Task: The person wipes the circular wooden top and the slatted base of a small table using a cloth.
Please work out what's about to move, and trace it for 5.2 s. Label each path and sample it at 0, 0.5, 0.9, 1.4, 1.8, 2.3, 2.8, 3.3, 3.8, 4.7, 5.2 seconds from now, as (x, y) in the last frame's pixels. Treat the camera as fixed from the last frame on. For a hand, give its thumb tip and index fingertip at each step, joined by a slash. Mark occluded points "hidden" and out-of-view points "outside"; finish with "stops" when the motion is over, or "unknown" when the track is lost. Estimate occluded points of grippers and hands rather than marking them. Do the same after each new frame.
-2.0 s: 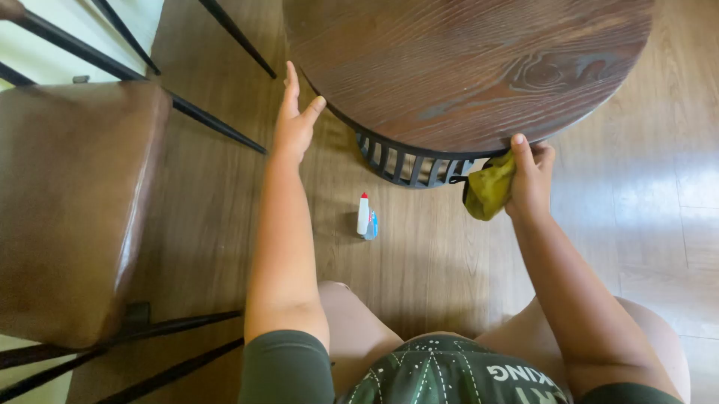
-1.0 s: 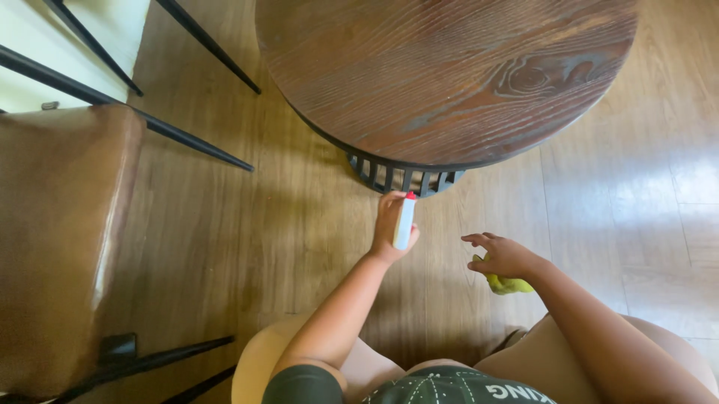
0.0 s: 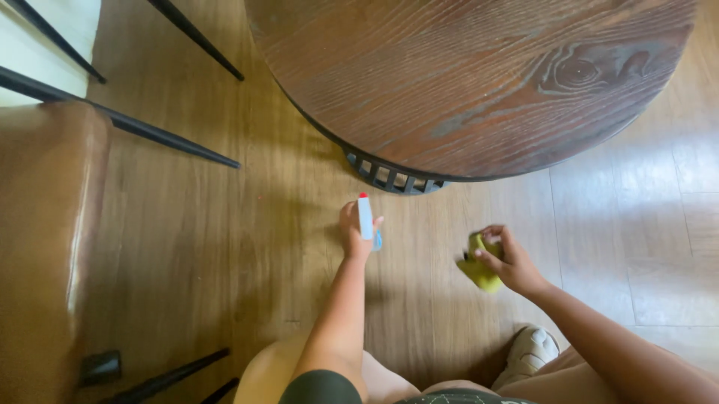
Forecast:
white spray bottle with red nozzle: (368, 222) (346, 218) stops
yellow-green cleaning cloth: (481, 265) (454, 225) (431, 190) hidden hidden hidden (421, 204) hidden hidden (425, 236) (416, 227)
left hand: (380, 220)/(366, 203) (327, 228)/(305, 198) (388, 176)/(364, 150) (387, 158)/(386, 145) (386, 154)/(384, 145) (384, 155)/(388, 144) (389, 163)/(386, 152) (389, 168)/(383, 156) (387, 172)/(386, 155) (401, 213)/(392, 200) (399, 187)/(388, 165)
right hand: (479, 253)/(486, 235) (425, 179)/(443, 167) (426, 187)/(443, 175) (416, 177)/(419, 168) (403, 172)/(407, 165) (421, 179)/(439, 163) (420, 201)/(443, 184) (408, 195)/(414, 186) (415, 188)/(416, 181) (427, 228)/(426, 219) (394, 199)/(401, 185)

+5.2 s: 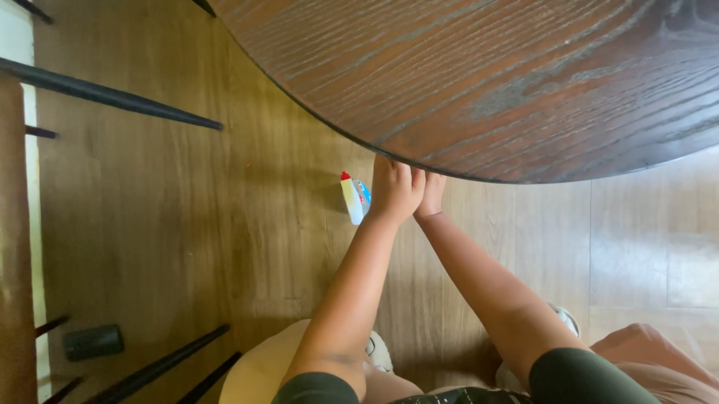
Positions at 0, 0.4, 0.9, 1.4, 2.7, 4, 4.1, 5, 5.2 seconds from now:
yellow-green cleaning cloth: (431, 199) (423, 190) (414, 180) (412, 187) (473, 174) (448, 138) (445, 140) (397, 168) (403, 177)
left hand: (418, 163)/(405, 135) (409, 171)/(407, 146) (407, 185)/(400, 154) (390, 235)/(392, 210) (413, 225)/(416, 207) (403, 235)/(405, 213) (401, 234)/(405, 217) (399, 252)/(406, 226) (397, 256)/(406, 229)
right hand: (408, 167)/(416, 151) (421, 171)/(421, 161) (413, 171)/(412, 160) (405, 182)/(409, 178) (489, 177)/(532, 171) (428, 151)/(419, 128) (426, 149)/(420, 131) (409, 178)/(406, 165) (416, 187)/(409, 183)

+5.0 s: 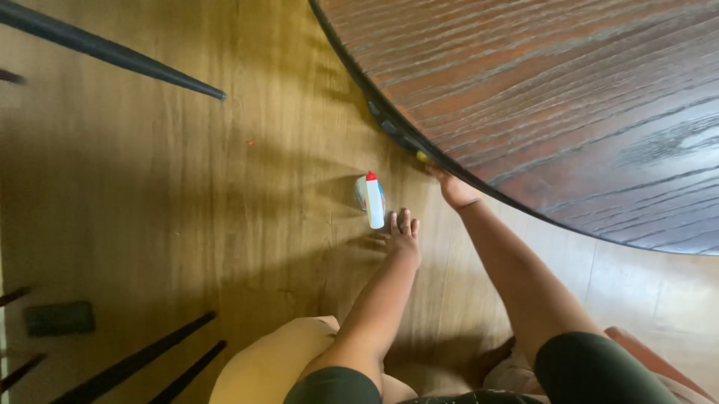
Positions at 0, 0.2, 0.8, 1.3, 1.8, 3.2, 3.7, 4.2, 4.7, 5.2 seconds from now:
yellow-green cleaning cloth: (424, 158) (428, 169) hidden hidden hidden (497, 201) hidden hidden hidden hidden
left hand: (408, 245)/(417, 219) (405, 248)/(418, 222) (439, 232)/(438, 227) (560, 230)/(623, 187) (600, 204)/(653, 164) (468, 192)/(459, 171) (439, 173)/(436, 158) (464, 160)/(462, 140) (471, 163)/(472, 145) (504, 190)/(510, 167)
right hand: (435, 171)/(434, 157) (440, 181)/(433, 176) (439, 180)/(449, 160) (495, 173)/(499, 154) (525, 172)/(534, 160) (501, 193)/(520, 180) (468, 190)/(483, 172) (446, 170)/(455, 152) (464, 165)/(471, 146) (498, 176)/(488, 161)

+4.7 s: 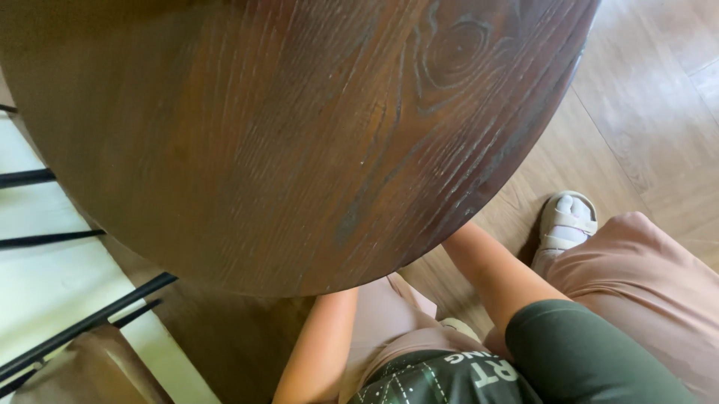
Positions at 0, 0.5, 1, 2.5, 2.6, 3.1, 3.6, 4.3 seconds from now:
yellow-green cleaning cloth: hidden hidden (401, 218) (394, 217) (397, 237) (410, 224) (406, 203) (394, 209)
left hand: (366, 210)/(362, 191) (390, 225)/(386, 202) (366, 288)/(356, 268) (358, 243)/(368, 255) (356, 243)/(365, 254) (357, 246)/(359, 252) (352, 239)/(356, 255) (363, 266)/(347, 274)
right hand: (390, 182)/(388, 160) (423, 170)/(413, 157) (403, 178)/(392, 171) (397, 192)/(404, 175) (403, 221)/(422, 199) (407, 223)/(410, 211) (406, 202)/(399, 186) (390, 195)/(389, 178)

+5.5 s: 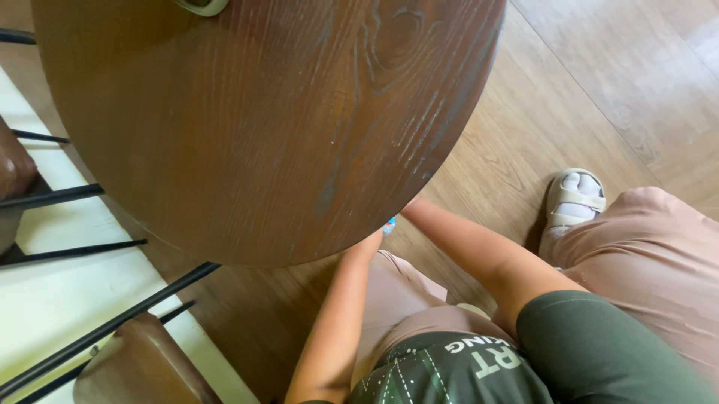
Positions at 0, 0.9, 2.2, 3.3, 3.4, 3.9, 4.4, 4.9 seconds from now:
yellow-green cleaning cloth: hidden (429, 181) (412, 184) (391, 180) (398, 183) (381, 186) (381, 178) (381, 203)
left hand: (380, 199)/(363, 183) (378, 202)/(372, 180) (368, 195)/(354, 180) (405, 275)/(385, 250) (402, 282)/(384, 257) (396, 280)/(384, 259) (394, 275)/(382, 253) (398, 267)/(385, 246)
right hand: (353, 173)/(351, 157) (435, 149)/(436, 141) (406, 183)/(400, 165) (387, 164)/(389, 151) (397, 162)/(401, 153) (378, 166)/(386, 151) (379, 163)/(384, 151) (391, 187)/(388, 179)

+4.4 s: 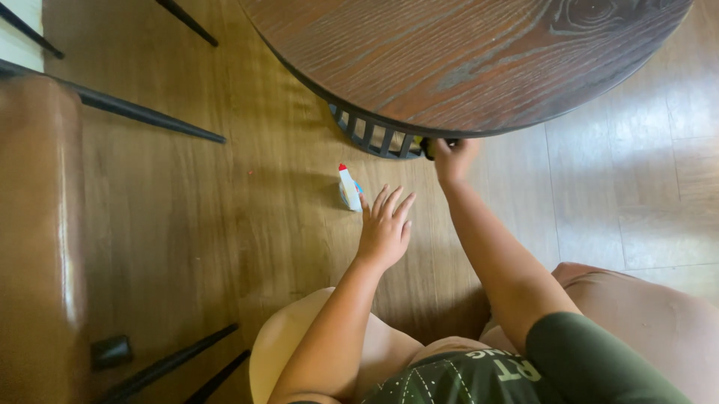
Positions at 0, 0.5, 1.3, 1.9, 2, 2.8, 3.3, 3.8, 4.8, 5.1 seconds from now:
yellow-green cleaning cloth: (431, 147) (438, 154) hidden hidden hidden hidden hidden hidden hidden (423, 159)
left hand: (408, 224)/(413, 196) (410, 223)/(414, 195) (438, 238)/(437, 205) (432, 234)/(430, 206) (437, 232)/(435, 203) (439, 229)/(435, 200) (440, 228)/(438, 194) (440, 226)/(441, 190) (438, 220)/(435, 188) (448, 220)/(447, 188)
right hand: (440, 132)/(449, 125) (452, 148)/(463, 133) (432, 156)/(423, 141) (450, 151)/(440, 140) (450, 151)/(441, 140) (440, 157)/(429, 146) (423, 170)/(412, 158) (413, 169)/(404, 161) (446, 156)/(440, 142) (437, 155)/(422, 145)

